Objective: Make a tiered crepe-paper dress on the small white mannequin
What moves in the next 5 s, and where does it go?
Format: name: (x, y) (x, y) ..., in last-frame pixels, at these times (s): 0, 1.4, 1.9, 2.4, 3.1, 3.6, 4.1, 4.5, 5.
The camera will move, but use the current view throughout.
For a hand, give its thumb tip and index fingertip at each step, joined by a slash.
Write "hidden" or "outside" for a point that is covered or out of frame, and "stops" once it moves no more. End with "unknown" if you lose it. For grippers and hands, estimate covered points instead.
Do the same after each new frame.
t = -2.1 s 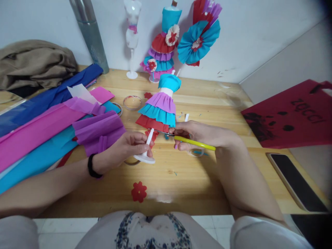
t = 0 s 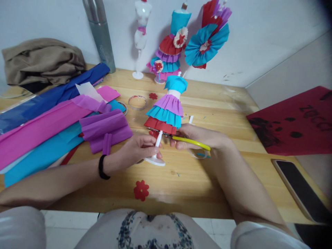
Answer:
small mannequin in tiered crepe-paper dress: (167, 113) (166, 113) (162, 106) (154, 98) (157, 101) (167, 86) (174, 93) (169, 100) (160, 93)
scissors with yellow and red handles: (179, 138) (182, 144) (188, 144) (170, 159) stops
left hand: (165, 153)/(159, 155) (164, 153)/(160, 151) (161, 146)/(158, 150) (157, 137)/(154, 135) (160, 141)/(156, 140) (160, 134)/(158, 136) (155, 133)/(156, 125) (154, 124)/(148, 80) (155, 111)/(154, 92)
right hand: (173, 150)/(175, 145) (175, 156)/(180, 150) (181, 149)/(182, 145) (173, 161)/(173, 155) (162, 120)/(165, 131) (181, 107)/(169, 94) (158, 113)/(159, 108) (151, 117)/(152, 112) (160, 119)/(155, 104)

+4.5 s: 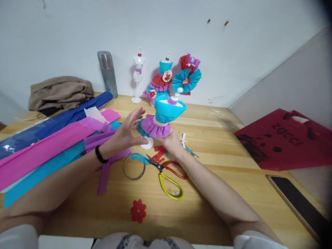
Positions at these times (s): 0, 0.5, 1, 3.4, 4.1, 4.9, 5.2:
small mannequin in tiered crepe-paper dress: (161, 122) (154, 116) (156, 119) (154, 118) (145, 116) (156, 121) (153, 118)
left hand: (149, 141)/(145, 107) (151, 130)/(149, 115) (147, 133)/(150, 114) (154, 124)/(152, 117) (150, 119)/(144, 116) (151, 133)/(152, 121) (149, 128)/(152, 115)
right hand: (147, 136)/(148, 132) (155, 137)/(151, 125) (151, 129)/(151, 125) (157, 126)/(156, 116) (155, 136)/(159, 139) (166, 129)/(156, 125) (168, 128)/(159, 121)

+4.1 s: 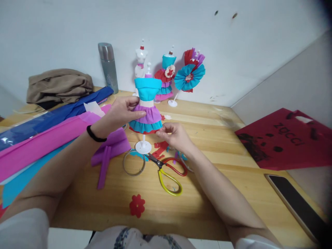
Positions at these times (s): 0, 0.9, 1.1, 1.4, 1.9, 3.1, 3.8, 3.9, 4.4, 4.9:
small mannequin in tiered crepe-paper dress: (146, 111) (157, 116) (155, 113) stops
thin roll of white tape: (134, 163) (134, 163) (134, 163) (134, 163) (134, 163) (134, 165) hidden hidden hidden (128, 153)
left hand: (151, 114)/(145, 111) (151, 129)/(153, 116) (149, 124)/(153, 110) (149, 122)/(152, 108) (128, 125)/(127, 128) (125, 170)/(124, 171) (133, 168)/(131, 173) unknown
right hand: (155, 133)/(160, 136) (167, 125)/(157, 121) (169, 124)/(161, 117) (166, 126)/(160, 117) (161, 148)/(165, 154) (156, 162)/(156, 167) (159, 166)/(164, 163) (155, 161)/(157, 157) (147, 156)/(143, 152) (148, 157)/(148, 160)

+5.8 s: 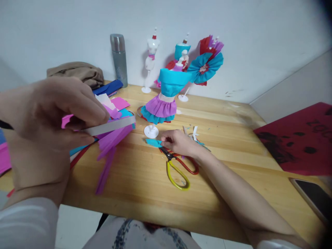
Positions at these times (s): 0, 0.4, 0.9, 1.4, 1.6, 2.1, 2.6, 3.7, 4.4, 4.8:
thin roll of white tape: (132, 133) (127, 128) (143, 137) (146, 145) (146, 150) (143, 152) (139, 153) (168, 140) (195, 131) (186, 141)
pleated purple crepe-paper sheet: (114, 137) (114, 137) (114, 137) (114, 137) (114, 137) (114, 137) (114, 137) (121, 153) (118, 132) (116, 135)
turquoise crepe-paper scrap: (154, 143) (179, 144) stops
right hand: (165, 143)/(166, 147) (192, 139)/(195, 146) (150, 151)/(149, 147) (149, 148)/(144, 140) (152, 151)/(143, 143) (151, 158)/(150, 163) (155, 152)/(148, 152) (173, 149)/(181, 149) (210, 135)/(213, 142) (198, 150)/(206, 154)

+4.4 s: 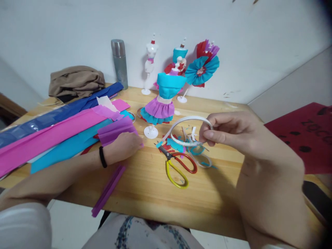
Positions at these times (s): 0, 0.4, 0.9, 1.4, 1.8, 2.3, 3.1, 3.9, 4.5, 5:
thin roll of white tape: (191, 131) (184, 141) (178, 153) (187, 125) (195, 111) (197, 110) (192, 110) (188, 116) stops
pleated purple crepe-paper sheet: (118, 133) (117, 135) (112, 130) stops
narrow folded purple paper strip: (108, 191) (108, 191) (91, 195) hidden hidden hidden hidden hidden hidden hidden
left hand: (139, 142)/(135, 146) (140, 133)/(136, 132) (122, 170)/(124, 177) (149, 133)/(153, 134) (175, 127)/(164, 137) (176, 112)/(169, 119) (178, 122)/(170, 130) (169, 126)/(166, 133) (173, 125)/(168, 123) (167, 117)/(164, 132)
right hand: (203, 134)/(207, 141) (193, 148)/(201, 152) (187, 158)/(195, 162) (199, 129)/(198, 132) (206, 119)/(202, 121) (204, 122)/(199, 120) (195, 118)/(193, 117) (190, 122)/(188, 120) (188, 122)/(186, 122) (187, 120)/(185, 119)

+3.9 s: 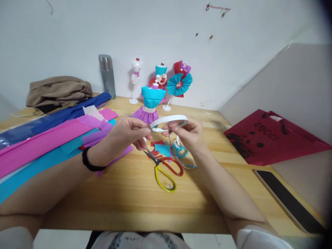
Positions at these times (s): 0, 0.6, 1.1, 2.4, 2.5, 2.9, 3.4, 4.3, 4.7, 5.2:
thin roll of white tape: (169, 123) (170, 123) (168, 122) (156, 135) (156, 138) (154, 146) (166, 141) (134, 86) (144, 98) (168, 122)
left hand: (154, 133)/(152, 139) (157, 131)/(153, 130) (152, 125)/(150, 138) (151, 143)/(149, 151) (151, 145)/(147, 156) (149, 152)/(141, 166) (159, 149)/(151, 155) (120, 102)/(121, 107) (118, 115)/(121, 123) (148, 132)/(148, 138)
right hand: (171, 128)/(170, 127) (169, 129)/(168, 129) (169, 127)/(168, 127) (160, 146)/(158, 144) (162, 148)/(161, 149) (167, 152)/(166, 159) (179, 132)/(184, 139) (167, 137)/(170, 137) (172, 152)/(174, 153) (163, 174)/(165, 170)

